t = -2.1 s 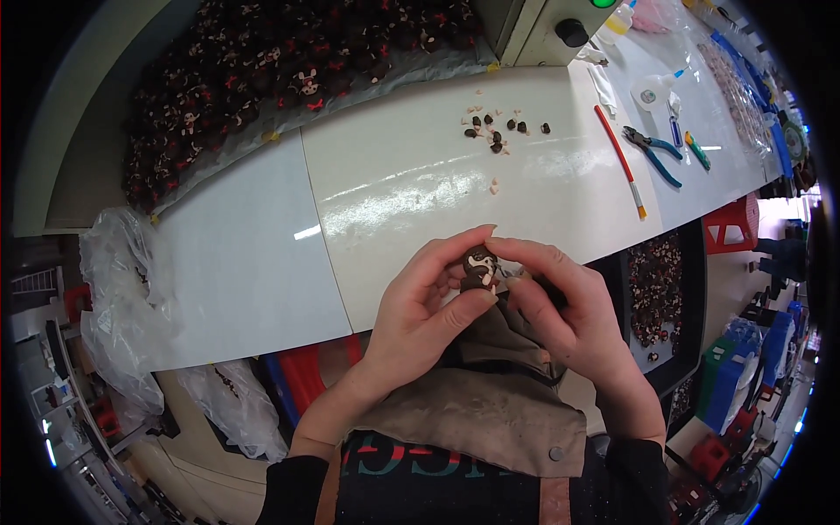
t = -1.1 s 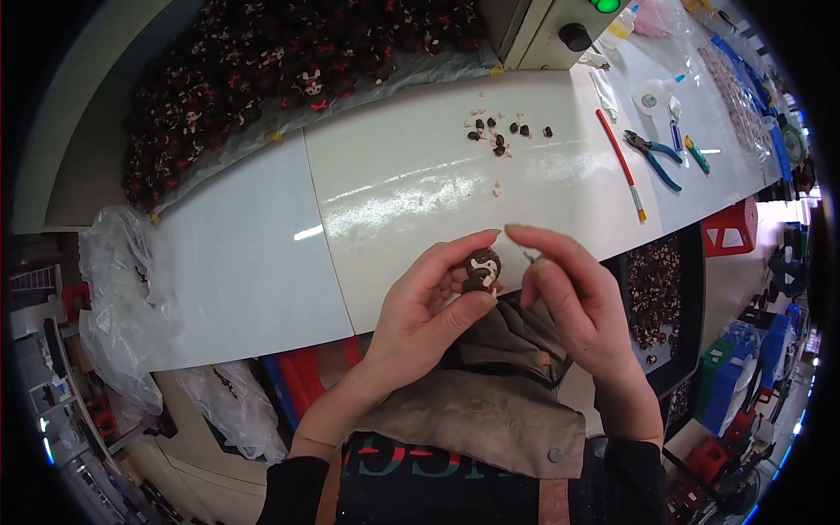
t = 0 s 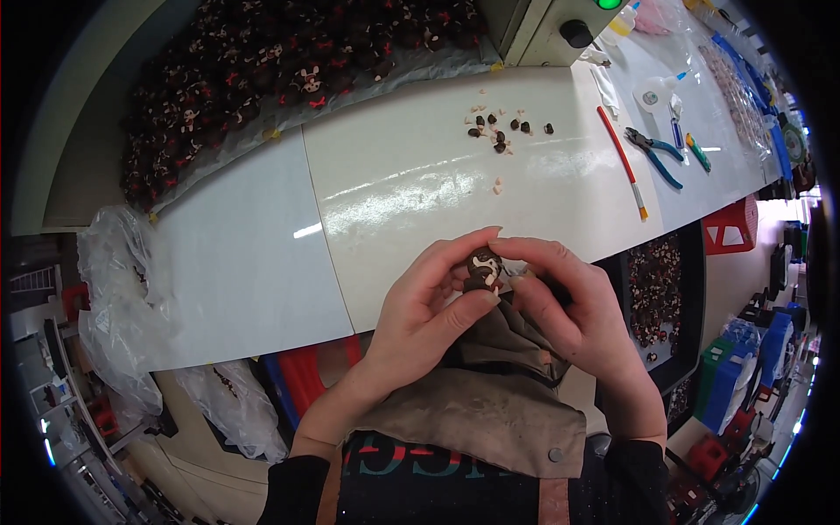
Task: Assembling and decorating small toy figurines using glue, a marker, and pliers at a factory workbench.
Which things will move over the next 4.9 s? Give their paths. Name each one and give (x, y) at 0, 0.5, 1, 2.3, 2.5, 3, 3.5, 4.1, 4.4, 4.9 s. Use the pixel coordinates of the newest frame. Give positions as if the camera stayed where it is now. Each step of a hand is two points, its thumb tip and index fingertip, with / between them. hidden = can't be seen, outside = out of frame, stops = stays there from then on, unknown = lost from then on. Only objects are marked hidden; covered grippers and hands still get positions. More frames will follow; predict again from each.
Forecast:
black craft knife: (525, 276) (544, 256) (523, 269) (555, 241) (538, 257) (523, 260) (541, 267) stops
left hand: (489, 294)/(485, 232) (484, 284)/(489, 227) (484, 289)/(491, 234) (495, 295)/(483, 225) (494, 298)/(485, 230) (496, 300)/(487, 234) (504, 296)/(492, 230) (487, 285)/(479, 220) (483, 282)/(474, 218) (495, 290)/(485, 226)
right hand: (528, 282)/(504, 245) (552, 259)/(525, 224) (541, 266)/(519, 255) (554, 250)/(539, 245) (542, 264)/(535, 247) (528, 270)/(526, 255) (543, 274)/(543, 258) (541, 275)/(547, 252) (544, 277)/(550, 255) (545, 268)/(549, 255)

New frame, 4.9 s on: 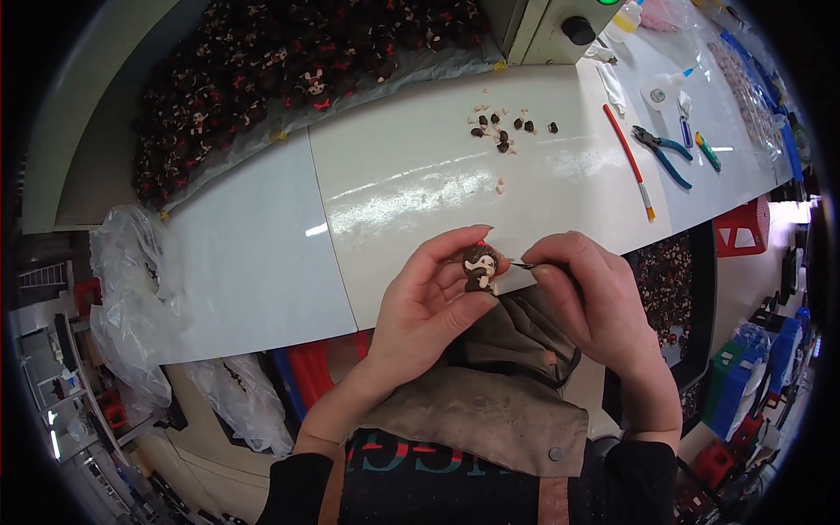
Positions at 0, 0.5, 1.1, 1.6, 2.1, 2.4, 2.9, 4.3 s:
small brown monkey figurine with red bow: (480, 268) (485, 271) (487, 273) (485, 262) (487, 253) (489, 243) (488, 241) (466, 242)
black craft knife: (535, 266) (521, 261) (514, 262) (585, 220) (589, 208) (580, 209) (576, 198) (572, 186)
left hand: (485, 292)/(478, 229) (494, 305)/(483, 233) (496, 301)/(488, 234) (490, 284)/(488, 225) (492, 272)/(479, 212) (493, 269)/(482, 202) (495, 270)/(476, 197) (448, 244)/(463, 198)
right hand: (537, 270)/(541, 258) (530, 266)/(527, 251) (531, 271)/(530, 255) (586, 223)/(573, 213) (576, 206)/(582, 194) (570, 209)/(578, 196) (568, 199)/(572, 181) (557, 229)/(555, 215)

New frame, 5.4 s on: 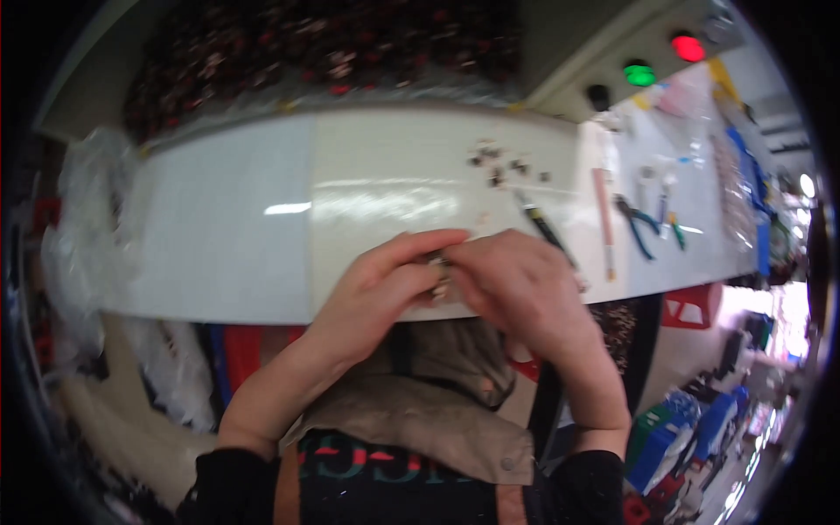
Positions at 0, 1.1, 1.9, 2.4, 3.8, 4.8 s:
small brown monkey figurine with red bow: (440, 277) (416, 274) (419, 272) hidden (407, 268) (435, 281)
white glue bottle with blue nozzle: (652, 171) (666, 198) (522, 283) (515, 285) (642, 159) (643, 159)
left hand: (432, 273)/(458, 239) (398, 268)/(426, 233) (396, 267)/(429, 233) unknown
right hand: (469, 272)/(462, 257) (654, 195)/(653, 185) (502, 317)/(531, 262) (503, 316)/(529, 265) (629, 156)/(635, 151) (429, 305)/(437, 245)

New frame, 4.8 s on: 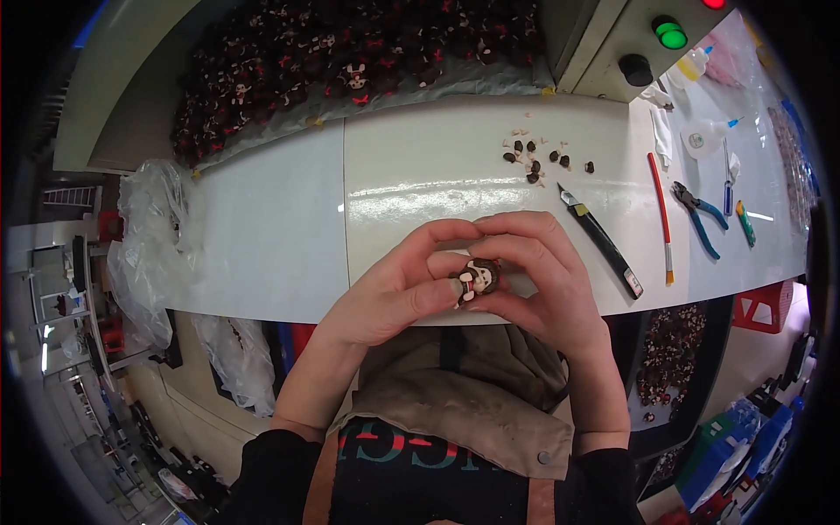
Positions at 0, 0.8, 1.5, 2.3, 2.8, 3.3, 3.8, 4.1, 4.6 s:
small brown monkey figurine with red bow: (478, 280) (477, 284) (480, 278) (480, 276) (482, 272) (484, 276) (473, 257) stops
left hand: (460, 282)/(479, 229) (465, 282)/(477, 214) (468, 271)/(478, 210) (465, 269)/(476, 211) (473, 287)/(477, 207) (485, 304)/(479, 215) (480, 292)/(467, 214) (481, 289)/(471, 213) (483, 288)/(474, 212)
right hand: (475, 303)/(478, 243) (474, 306)/(481, 261) (475, 301)/(487, 260) (474, 299)/(487, 258) (486, 290)/(484, 244) (492, 282)/(488, 247) (493, 279)/(503, 250) (489, 281)/(505, 258) (495, 277)/(496, 257)

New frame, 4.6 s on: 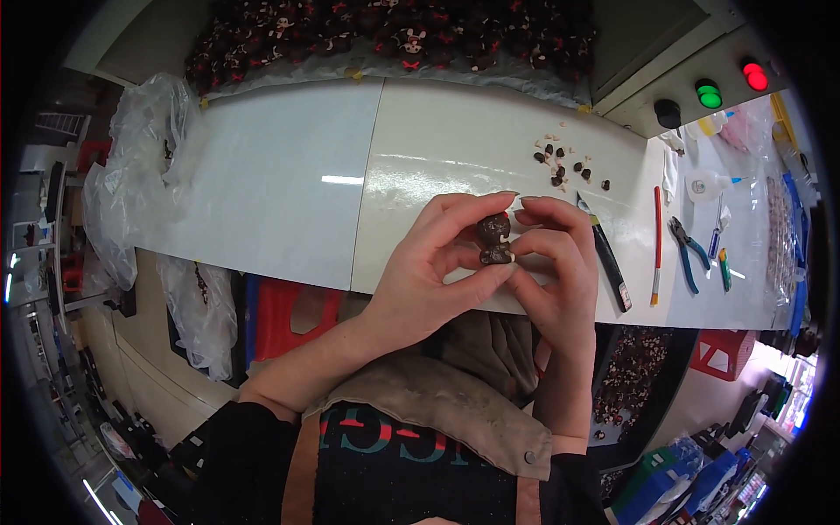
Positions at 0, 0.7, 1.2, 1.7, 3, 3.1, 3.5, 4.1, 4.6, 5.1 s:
small brown monkey figurine with red bow: (495, 239) (496, 233) (503, 232) (504, 231) (510, 242) (510, 242) (510, 249) (520, 265) stops
left hand: (499, 272)/(506, 197) (501, 275)/(501, 192) (505, 270)/(508, 195) (504, 271)/(502, 192) (494, 256)/(506, 200) (495, 256)/(507, 201) (502, 259)/(516, 217) (504, 282)/(521, 246) (501, 279)/(523, 249) (504, 284)/(522, 256)
right hand: (506, 266)/(516, 245) (508, 262)/(519, 241) (517, 257)/(525, 240) (522, 255)/(537, 231) (525, 260)/(542, 236) (524, 261)/(541, 238) (521, 263)/(537, 244) (528, 274)/(542, 255) (535, 276)/(547, 257) (528, 282)/(544, 261)

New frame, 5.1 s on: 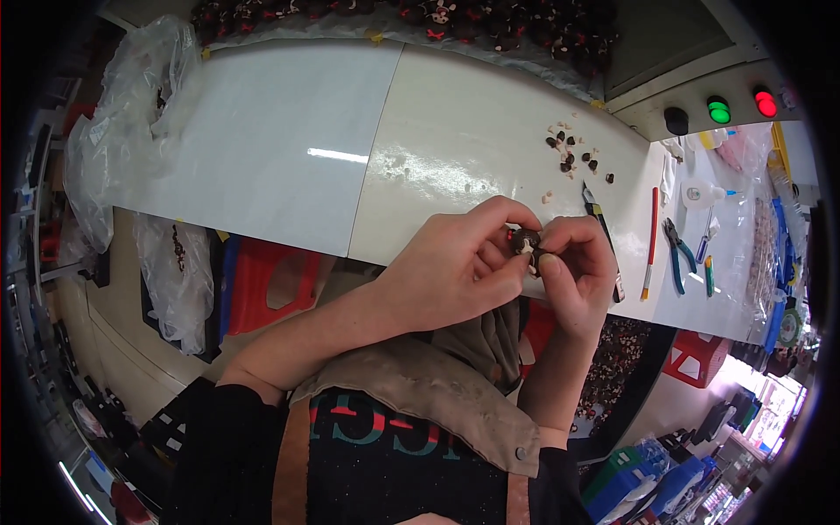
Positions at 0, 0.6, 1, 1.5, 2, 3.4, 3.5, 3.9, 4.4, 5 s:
small brown monkey figurine with red bow: (526, 248) (528, 250) (528, 250) (529, 249) (531, 249) (533, 229) (534, 231) (535, 232) (533, 229) (541, 229)
left hand: (509, 261)/(528, 235) (510, 264)/(528, 234) (511, 266)/(532, 231) (514, 268)/(533, 233) (516, 271)/(532, 234) (502, 241)/(523, 203) (503, 236)/(527, 206) (506, 234)/(531, 213) (512, 226)/(533, 207) (521, 231)/(538, 215)
right hand: (535, 261)/(551, 242) (538, 263)/(551, 242) (539, 264)/(551, 243) (540, 264)/(553, 244) (542, 264)/(554, 243) (523, 250)/(562, 232) stops

